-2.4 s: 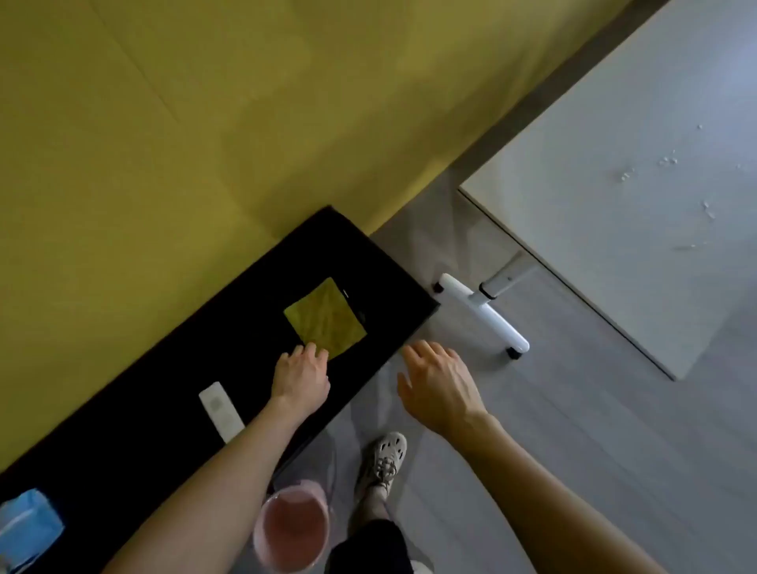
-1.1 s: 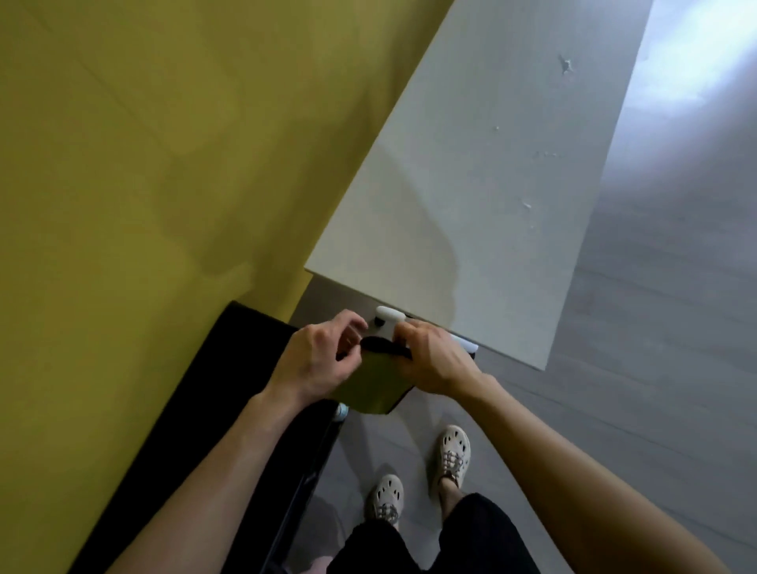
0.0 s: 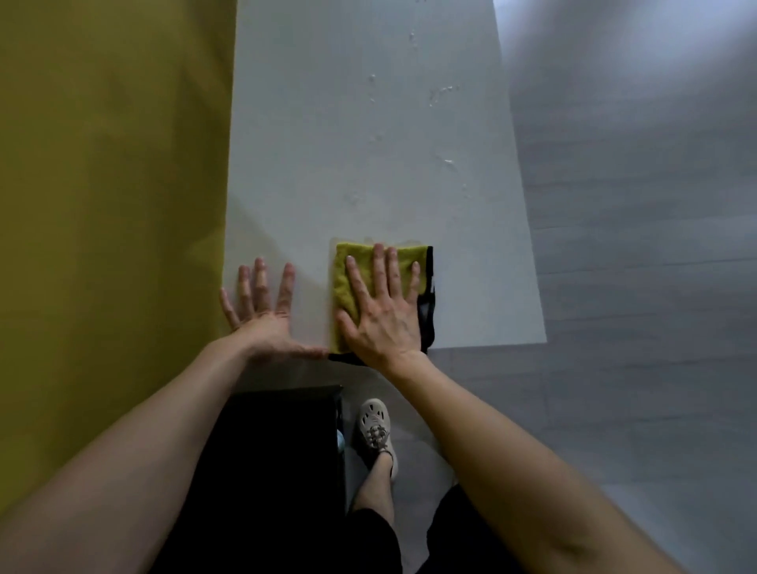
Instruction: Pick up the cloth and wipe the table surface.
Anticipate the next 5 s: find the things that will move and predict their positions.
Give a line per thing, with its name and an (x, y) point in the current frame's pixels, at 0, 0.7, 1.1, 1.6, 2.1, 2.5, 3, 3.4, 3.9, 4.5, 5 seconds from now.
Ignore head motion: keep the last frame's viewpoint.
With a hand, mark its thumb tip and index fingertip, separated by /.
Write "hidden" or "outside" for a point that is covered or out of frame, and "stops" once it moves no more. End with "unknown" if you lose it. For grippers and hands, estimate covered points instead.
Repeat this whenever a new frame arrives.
yellow cloth with black trim: (381, 298) (372, 312) (497, 283) (452, 309) (480, 284) (508, 259) (500, 203) (381, 222) (340, 216) (278, 255) (281, 330)
left hand: (334, 351)/(287, 263) (337, 346)/(292, 268) (342, 352)/(295, 270) (340, 353)/(294, 271) (340, 357)/(295, 269) (341, 361)/(293, 271) (339, 360)/(288, 270) (338, 351)/(280, 266) (332, 341)/(213, 313) (266, 350)/(224, 337) (248, 380)/(222, 357)
right hand: (340, 308)/(356, 256) (338, 329)/(341, 271) (462, 285)/(483, 237) (417, 308)/(449, 262) (441, 285)/(474, 240) (481, 259)/(503, 216) (476, 208)/(498, 165) (362, 241)/(338, 195) (323, 246)/(285, 209) (251, 286)/(220, 243) (264, 364)/(227, 333)

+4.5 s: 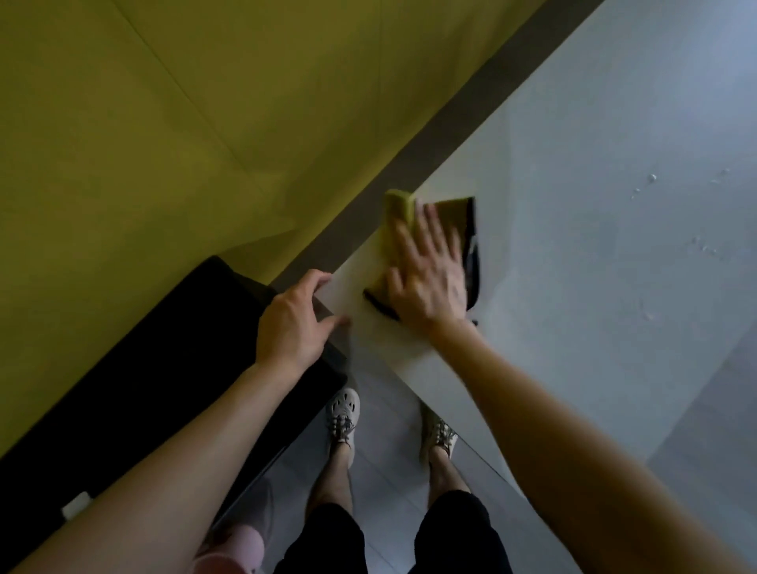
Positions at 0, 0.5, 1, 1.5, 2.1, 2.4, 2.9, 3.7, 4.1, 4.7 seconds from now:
yellow cloth with black trim: (428, 253) (374, 318) (405, 337) (451, 386) (506, 446) (427, 358) (654, 359) (590, 373) (633, 337) (652, 342)
left hand: (350, 317)/(330, 277) (316, 325)/(314, 289) (289, 325)/(290, 293) (283, 329)/(299, 295) (331, 345)/(343, 306) (355, 328)/(364, 291) (527, 403)/(520, 284) (532, 410)/(514, 282) (532, 411)/(515, 282) (609, 402)/(549, 277)
right hand: (389, 262)/(399, 205) (342, 331)/(340, 282) (371, 338)/(395, 295) (416, 388)/(442, 348) (466, 435)/(502, 399) (397, 358)/(421, 319) (622, 339)/(668, 308) (566, 392)/(565, 342) (590, 350)/(607, 298) (608, 378)/(607, 312)

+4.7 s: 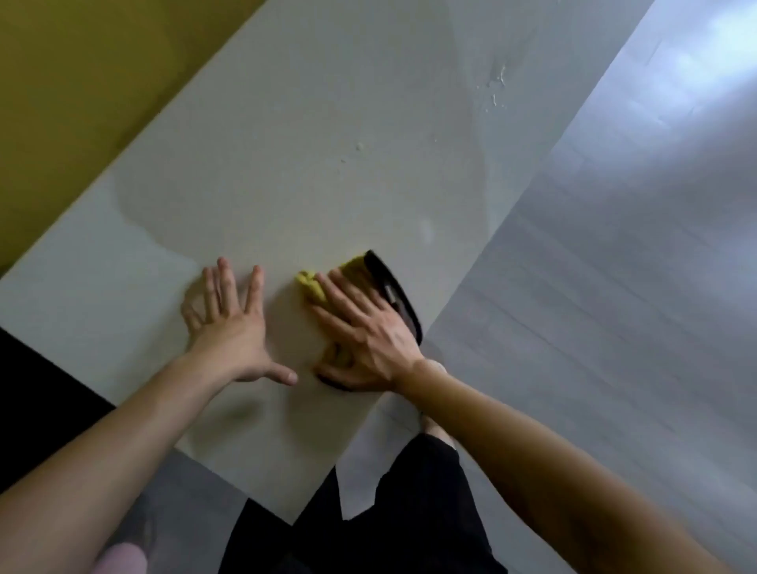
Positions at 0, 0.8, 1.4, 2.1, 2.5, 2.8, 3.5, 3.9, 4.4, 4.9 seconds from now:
yellow cloth with black trim: (361, 315) (405, 117) (297, 173) (247, 86) (231, 75) (182, 165) (232, 144) (284, 49) (317, 29) (321, 123)
left hand: (309, 382)/(253, 263) (331, 366)/(254, 251) (240, 301)/(129, 220) (235, 299)/(127, 222) (235, 299)/(111, 229) (238, 304)/(121, 236) (238, 307)/(122, 240) (235, 307)/(122, 246) (356, 221)/(231, 167) (356, 228)/(255, 171)
right hand: (314, 358)/(314, 291) (366, 136)/(366, 86) (267, 209)/(241, 159) (223, 120)/(197, 57) (200, 104)/(185, 49) (172, 197)/(124, 149) (203, 176)/(182, 116) (251, 81)/(234, 13) (297, 56)/outside (318, 156)/(269, 123)

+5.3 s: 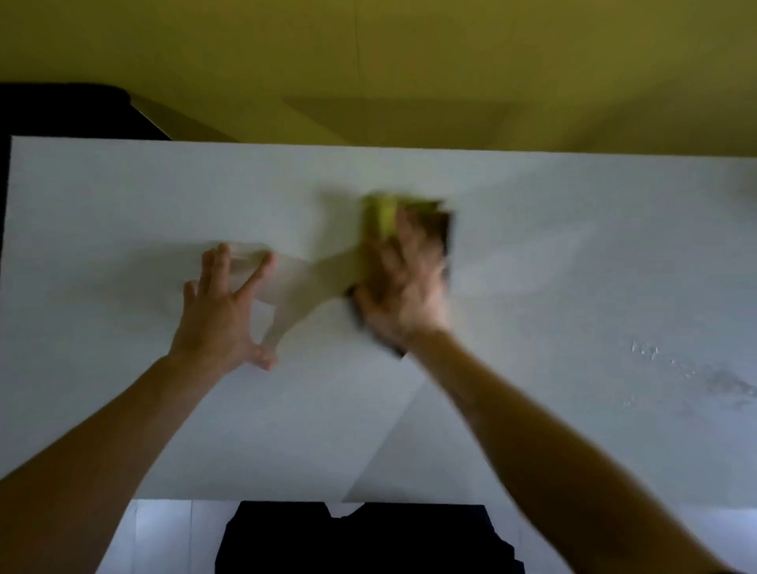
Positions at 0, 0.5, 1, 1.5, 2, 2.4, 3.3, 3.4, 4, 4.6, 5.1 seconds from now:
yellow cloth with black trim: (402, 266) (368, 314) (328, 360) (284, 425) (310, 433) (395, 441) (546, 310) (469, 353) (574, 220) (614, 205) (595, 209)
left hand: (285, 367)/(270, 247) (287, 366)/(272, 244) (286, 368)/(271, 246) (239, 442)/(258, 312) (240, 429)/(258, 311) (320, 421)/(351, 306) (410, 345)/(427, 215) (411, 347)/(428, 214) (413, 336)/(431, 208) (414, 334)/(428, 212) (416, 337)/(423, 212)
right hand: (357, 282)/(380, 221) (335, 330)/(337, 262) (293, 373)/(293, 308) (255, 444)/(249, 383) (268, 456)/(275, 403) (352, 438)/(371, 387) (503, 300)/(529, 255) (437, 376)/(431, 323) (536, 220)/(556, 167) (561, 191)/(609, 156) (545, 201)/(586, 160)

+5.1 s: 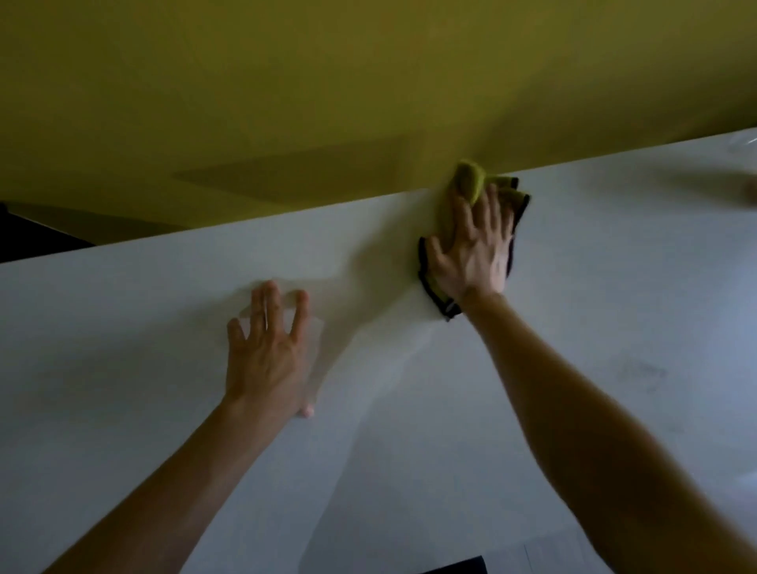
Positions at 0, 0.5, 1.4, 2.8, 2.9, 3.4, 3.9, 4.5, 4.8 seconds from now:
yellow cloth with black trim: (473, 234) (492, 244) (548, 264) (560, 378) (530, 432) (548, 460) (590, 458) outside (642, 438)
left hand: (328, 406)/(302, 278) (456, 396)/(437, 268) (456, 401)/(439, 267) (474, 501)/(452, 369) (477, 503)/(449, 371) (477, 498)/(458, 368) (473, 496)/(453, 367) (501, 398)/(495, 353) (568, 324)/(551, 287)
right hand: (425, 236)/(453, 190) (452, 258)/(458, 205) (518, 284)/(516, 216) (511, 380)/(525, 329) (492, 443)/(487, 403) (523, 463)/(515, 426) (562, 467)/(568, 429) (743, 392)/outside (618, 461)/(605, 424)

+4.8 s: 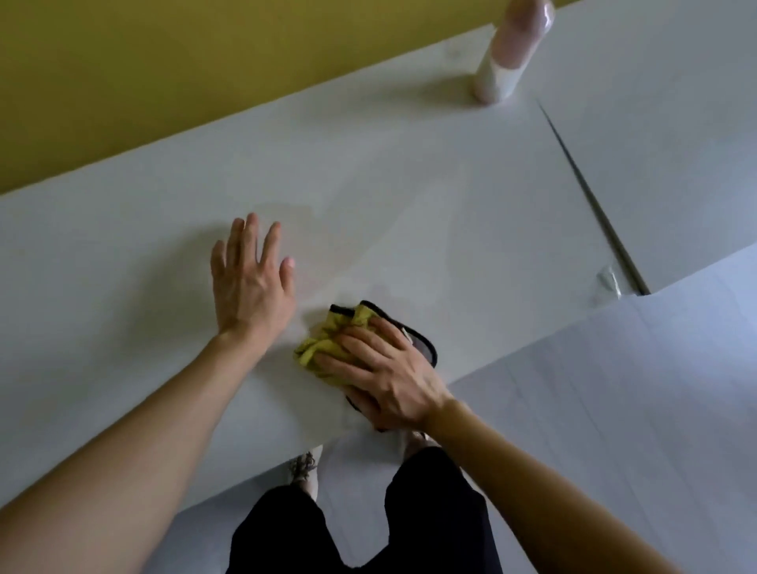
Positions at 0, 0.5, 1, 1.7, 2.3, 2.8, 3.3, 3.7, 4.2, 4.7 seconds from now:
yellow cloth with black trim: (364, 353) (370, 236) (384, 114) (197, 176) (184, 248) (246, 258) (464, 219) (522, 267) (539, 277) (563, 236)
left hand: (287, 256)/(271, 224) (275, 226)/(252, 197) (274, 235)/(242, 203) (158, 280)/(136, 263) (116, 303)/(113, 286) (142, 346)/(133, 325) (281, 318)/(266, 294) (397, 316)/(372, 285) (468, 310)/(441, 235) (496, 190)/(459, 152)
right hand: (342, 380)/(318, 345) (358, 258)/(329, 230) (364, 116)/(344, 79) (166, 191)/(145, 142) (164, 282)/(130, 236) (227, 285)/(207, 231) (431, 226)/(442, 185) (500, 283)/(487, 244) (523, 297)/(509, 261) (535, 239)/(547, 189)

